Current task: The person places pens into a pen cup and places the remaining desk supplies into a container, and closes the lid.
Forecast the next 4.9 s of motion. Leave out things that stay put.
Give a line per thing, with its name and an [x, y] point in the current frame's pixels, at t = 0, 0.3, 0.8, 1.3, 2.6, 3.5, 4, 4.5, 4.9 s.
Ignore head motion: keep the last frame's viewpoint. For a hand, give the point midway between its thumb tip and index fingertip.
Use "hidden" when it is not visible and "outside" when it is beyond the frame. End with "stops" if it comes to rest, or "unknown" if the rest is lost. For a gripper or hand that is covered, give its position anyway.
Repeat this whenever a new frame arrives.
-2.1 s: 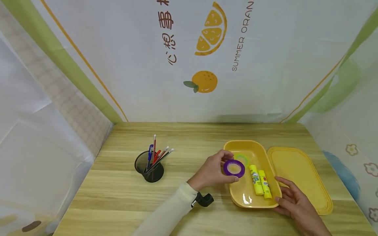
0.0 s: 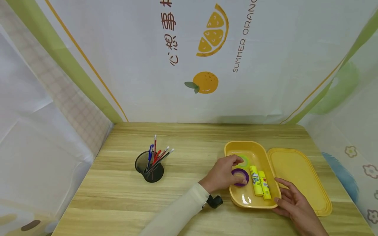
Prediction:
left hand: [242, 171] [243, 171] [242, 169] [237, 165] [231, 180] stops
right hand: [272, 187] [272, 187] [272, 187] [272, 187] [316, 184] [331, 197] [332, 202] [336, 201] [333, 198]

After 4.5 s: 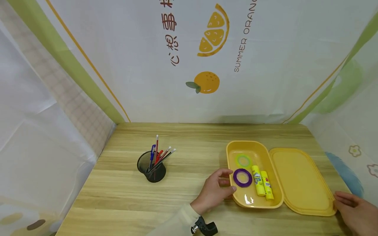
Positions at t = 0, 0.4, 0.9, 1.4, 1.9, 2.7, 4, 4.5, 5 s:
yellow container lid: [302, 181] [302, 180] [303, 178] [303, 176] [304, 171] [302, 166] [285, 162] [267, 157] [261, 161]
left hand: [232, 181] [232, 181] [232, 181] [232, 181] [232, 181] [232, 181] [244, 165] [254, 161] [256, 162]

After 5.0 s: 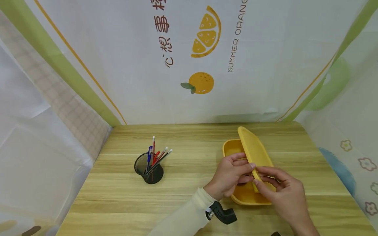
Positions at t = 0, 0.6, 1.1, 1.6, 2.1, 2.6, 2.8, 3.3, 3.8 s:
yellow container lid: [256, 158] [256, 162] [258, 164] [259, 166] [259, 167] [255, 167] [254, 167] [251, 169] hidden
left hand: [251, 160] [246, 162] [240, 162] [238, 165] [234, 167] [231, 169] [230, 170] [227, 173] unknown
right hand: [255, 176] [256, 175] [281, 169] [278, 171] [278, 171] [274, 170] [273, 171] [270, 173] unknown

